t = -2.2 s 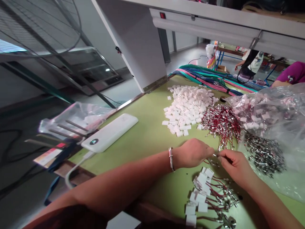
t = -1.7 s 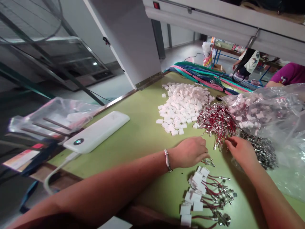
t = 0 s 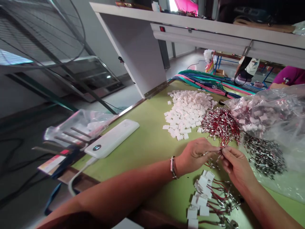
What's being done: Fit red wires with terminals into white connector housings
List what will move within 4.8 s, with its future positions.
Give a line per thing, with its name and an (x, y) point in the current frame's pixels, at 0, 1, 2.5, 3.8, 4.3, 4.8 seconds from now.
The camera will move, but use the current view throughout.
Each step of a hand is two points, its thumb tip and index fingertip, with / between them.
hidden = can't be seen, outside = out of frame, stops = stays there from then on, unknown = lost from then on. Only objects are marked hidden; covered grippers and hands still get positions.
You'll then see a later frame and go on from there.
red wire with metal terminals: (217, 150) (212, 152) (217, 152) (210, 144) (211, 149) (213, 152)
left hand: (215, 153)/(221, 151) (215, 146)/(216, 155) (213, 153)/(211, 159) (210, 146)/(209, 147) (210, 146)/(209, 154) (211, 151)/(211, 159)
right hand: (223, 149)/(222, 154) (211, 157)/(209, 165) (221, 154)/(219, 156) (250, 144)/(250, 147) (249, 154)/(246, 154) (225, 152)/(222, 153)

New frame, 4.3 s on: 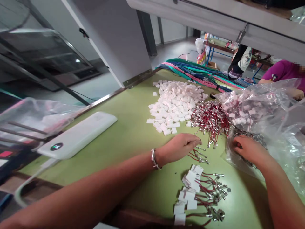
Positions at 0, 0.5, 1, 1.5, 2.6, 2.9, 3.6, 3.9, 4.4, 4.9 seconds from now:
red wire with metal terminals: (200, 144) (202, 147) (204, 155) (200, 153) hidden hidden hidden hidden hidden hidden
small bunch of red wires with terminals: hidden hidden hidden (212, 137) (205, 144) (204, 141) (204, 142) (203, 144) (207, 143) (206, 147)
left hand: (199, 142)/(198, 149) (201, 146)/(200, 154) (194, 157)/(196, 159) (197, 157)/(198, 149) (210, 139)/(211, 145) (202, 128)/(201, 137) (200, 132)/(202, 139) (208, 143)/(207, 150) (206, 138)/(208, 144) (210, 145)/(213, 149)
right hand: (237, 147)/(234, 148) (214, 147)/(212, 147) (208, 157)/(209, 166) (212, 141)/(217, 144) (202, 149)/(202, 154) (212, 143)/(209, 145) (206, 147)/(205, 157) (200, 152)/(200, 164) (204, 150)/(207, 161) (201, 150)/(207, 161)

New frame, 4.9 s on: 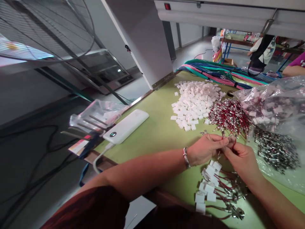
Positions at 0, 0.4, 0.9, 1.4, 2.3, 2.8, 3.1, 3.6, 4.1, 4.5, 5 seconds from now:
small bunch of red wires with terminals: (225, 143) (222, 140) (222, 144) (221, 142) (213, 130) (218, 135) (223, 141) (223, 147) (219, 135) (223, 141) (217, 136)
left hand: (230, 142)/(232, 146) (223, 131)/(227, 138) (227, 140)/(230, 147) (222, 130)/(221, 139) (218, 128)/(214, 136) (224, 136)/(216, 144) (226, 142)/(218, 149) (218, 147)/(223, 156) (220, 134)/(216, 143) (225, 147)/(216, 156) (220, 141)/(212, 149)
right hand: (221, 146)/(226, 158) (241, 140)/(238, 138) (228, 156)/(218, 149) (231, 141)/(226, 143) (259, 143)/(258, 143) (252, 137)/(250, 138) (228, 145)/(223, 145) (227, 152)/(225, 158) (229, 144)/(226, 141) (227, 144)/(222, 146) (264, 135)/(264, 136)

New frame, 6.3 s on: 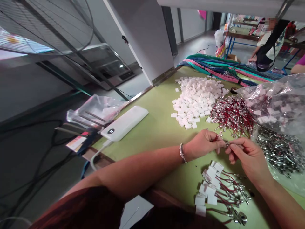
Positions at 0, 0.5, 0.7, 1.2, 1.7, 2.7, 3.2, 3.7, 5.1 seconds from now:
small bunch of red wires with terminals: (224, 142) (224, 144) (225, 139) (219, 138) (228, 143) (225, 143) (225, 147) (225, 142) (221, 142)
left hand: (226, 145)/(223, 151) (225, 145)/(225, 152) (220, 127)/(224, 132) (223, 133)/(233, 137) (216, 147)/(229, 138) (226, 146)/(224, 151) (224, 148)/(223, 152) (222, 134)/(224, 137) (223, 141)/(222, 148)
right hand: (231, 144)/(230, 145) (230, 145)/(228, 148) (233, 141)/(230, 140) (225, 148)/(220, 145) (230, 146)/(224, 148) (231, 146)/(226, 145) (229, 150)/(227, 156) (232, 142)/(229, 144) (257, 139)/(256, 141)

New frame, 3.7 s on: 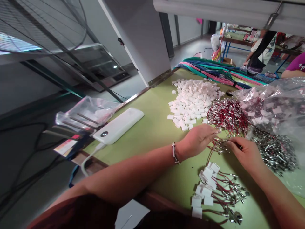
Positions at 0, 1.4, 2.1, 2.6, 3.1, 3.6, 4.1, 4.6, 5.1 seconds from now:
small bunch of red wires with terminals: (221, 142) (217, 143) (222, 150) (216, 140) hidden hidden hidden hidden hidden
white connector housing: hidden hidden hidden hidden (203, 121) (204, 121) (214, 133) (213, 134) (216, 141)
red wire with metal terminals: hidden hidden hidden hidden (227, 135) (224, 135) (223, 135) (223, 136) (220, 140)
left hand: (218, 135)/(220, 138) (219, 142)/(218, 149) (216, 151)/(218, 156) (213, 137)/(213, 140) (201, 125)/(206, 125) (207, 125)/(207, 122) (214, 134)/(217, 131) (215, 137)/(214, 134) (220, 144)/(216, 142)
right hand: (228, 143)/(224, 144) (251, 139)/(251, 141) (225, 153)/(228, 162) (224, 143)/(218, 139) (229, 136)/(228, 139) (228, 138)/(225, 138) (229, 139)/(225, 138) (228, 139)/(226, 138) (221, 141)/(221, 147)

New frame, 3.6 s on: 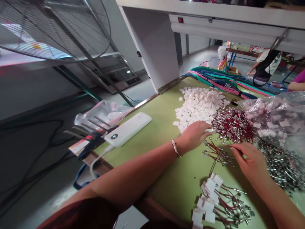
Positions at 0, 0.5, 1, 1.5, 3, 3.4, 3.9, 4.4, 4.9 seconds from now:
white connector housing: (209, 130) (219, 143) (218, 145) (221, 152) (216, 194) stops
red wire with metal terminals: (229, 146) (228, 146) (227, 147) (225, 151) (231, 197) hidden hidden hidden hidden
red wire with metal terminals: hidden hidden hidden hidden (222, 145) (221, 151) (228, 145) (229, 146) (226, 149)
white connector housing: hidden hidden hidden hidden hidden hidden (198, 136) (207, 140) (217, 146)
left hand: (212, 134)/(211, 131) (219, 145)/(222, 142) (220, 148)/(219, 145) (225, 155)/(221, 153) (213, 142)/(210, 147) (217, 150)/(220, 151) (199, 140)/(200, 136) (206, 142)/(207, 141) (217, 152)/(219, 147)
right hand: (233, 149)/(230, 149) (234, 150)/(229, 149) (233, 150)/(230, 149) (225, 152)/(225, 158) (236, 148)/(226, 146) (230, 157)/(218, 148) (234, 151)/(228, 148) (232, 150)/(229, 150) (230, 151)/(227, 157)

